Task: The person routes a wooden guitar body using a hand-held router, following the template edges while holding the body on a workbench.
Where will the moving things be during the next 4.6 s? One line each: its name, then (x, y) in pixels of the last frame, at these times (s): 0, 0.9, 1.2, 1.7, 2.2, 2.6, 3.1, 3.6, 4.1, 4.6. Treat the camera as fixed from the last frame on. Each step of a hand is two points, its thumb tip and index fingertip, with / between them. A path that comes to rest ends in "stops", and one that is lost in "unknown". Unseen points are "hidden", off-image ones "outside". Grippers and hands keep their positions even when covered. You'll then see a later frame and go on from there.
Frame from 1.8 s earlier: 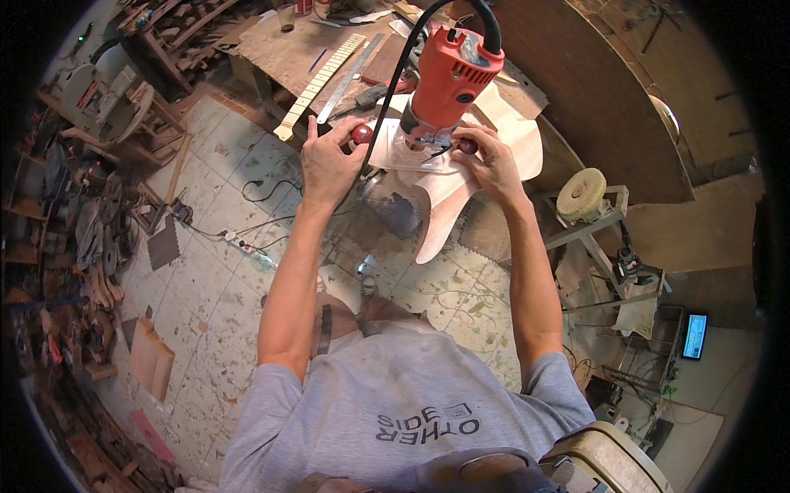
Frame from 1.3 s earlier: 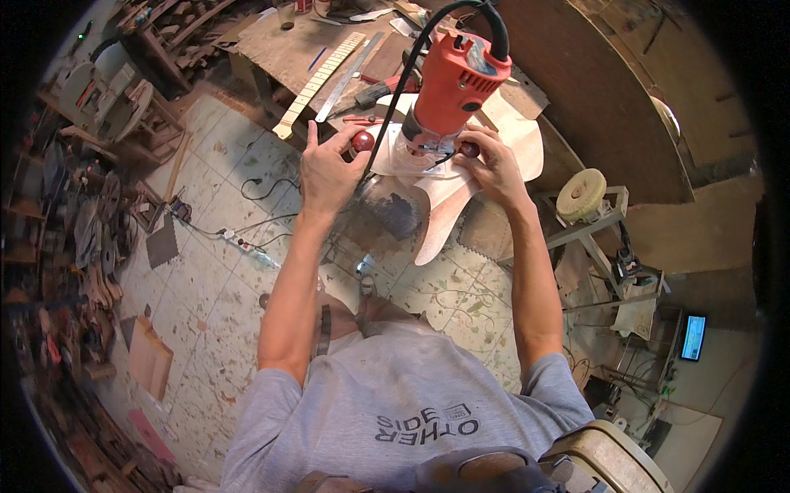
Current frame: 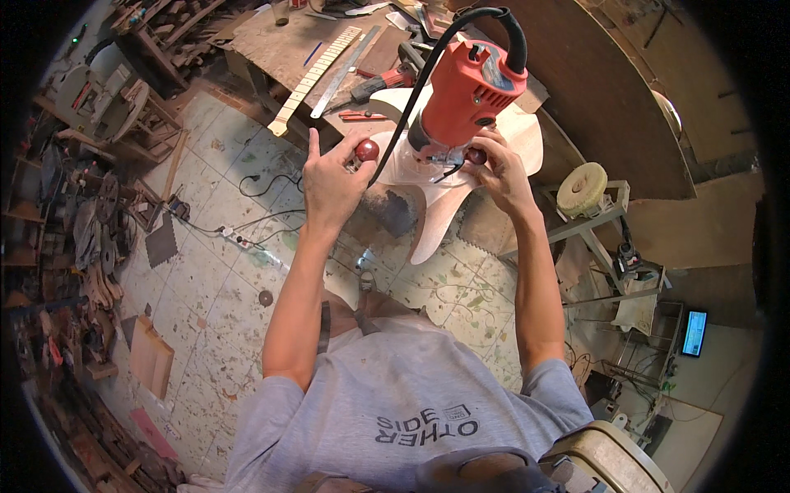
orange hand-held router: (459, 106) (462, 96) (461, 89) (464, 90) (470, 98) (467, 97) (460, 91) (460, 95) (468, 105) (472, 109)
left hand: (371, 154)/(370, 133) (382, 142)/(376, 126) (380, 134)/(376, 117) (380, 133)/(379, 116) (386, 139)/(384, 121) (390, 141)/(382, 124) (382, 137)/(374, 118) (385, 143)/(375, 123) (391, 150)/(380, 133) (393, 152)/(383, 135)
right hand: (462, 168)/(462, 144) (468, 159)/(467, 138) (467, 151)/(466, 134) (468, 149)/(469, 132) (474, 153)/(474, 138) (473, 158)/(471, 140) (467, 152)/(466, 132) (468, 156)/(466, 134) (470, 166)/(472, 143) (474, 171)/(475, 146)

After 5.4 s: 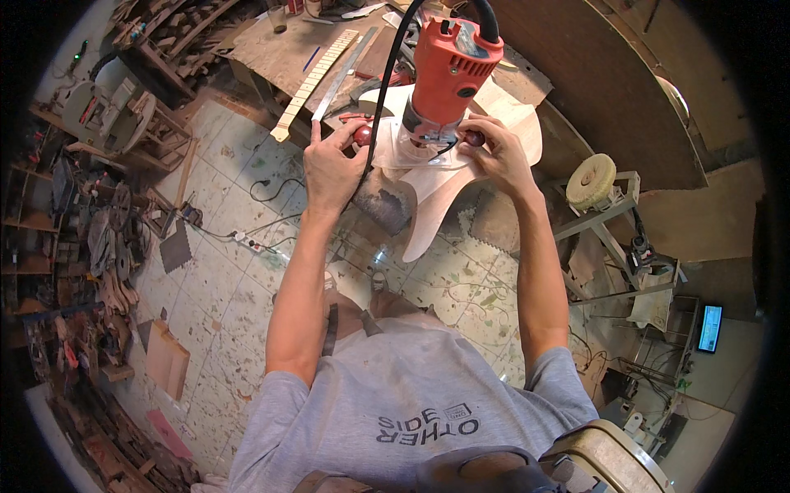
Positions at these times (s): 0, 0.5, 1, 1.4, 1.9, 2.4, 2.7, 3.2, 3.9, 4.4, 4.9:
orange hand-held router: (444, 89) (437, 81) (431, 78) (447, 100) (437, 82) (454, 99) (452, 96) (440, 93) (445, 96) (450, 108) (441, 93)
left hand: (373, 141)/(366, 122) (367, 137)/(361, 118) (362, 136)/(355, 117) (370, 160)/(359, 138) (367, 137)/(358, 118) (377, 158)/(367, 137) (377, 157)/(367, 138) (368, 154)/(358, 134) (371, 156)/(362, 135) (370, 170)/(358, 143) (364, 156)/(355, 131)
right hand: (463, 147)/(459, 127) (457, 141)/(452, 121) (450, 139)/(447, 117) (459, 160)/(457, 136) (454, 143)/(451, 120) (464, 159)/(461, 136) (465, 159)/(463, 137) (458, 156)/(454, 131) (461, 162)/(458, 138) (463, 171)/(459, 145) (456, 159)/(454, 133)

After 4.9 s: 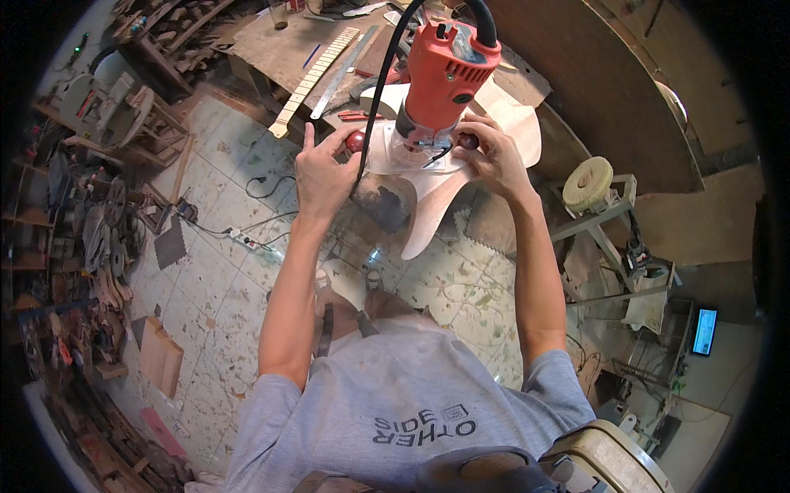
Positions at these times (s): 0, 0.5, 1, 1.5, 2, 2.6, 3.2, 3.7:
orange hand-held router: (441, 91) (427, 92) (429, 109) (442, 112) (421, 100) (427, 96) (416, 47) (151, 104)
left hand: (362, 153)/(354, 128) (354, 152)/(349, 133) (350, 173)/(343, 148) (362, 172)/(349, 147) (347, 166)/(337, 141) (351, 161)/(339, 136) (318, 136)/(308, 110) (66, 215)/(42, 211)
right hand: (454, 158)/(452, 131) (448, 158)/(446, 132) (449, 171)/(444, 145) (456, 172)/(453, 148) (443, 162)/(439, 136) (447, 160)/(444, 129) (368, 90)/(384, 54) (194, 103)/(164, 69)

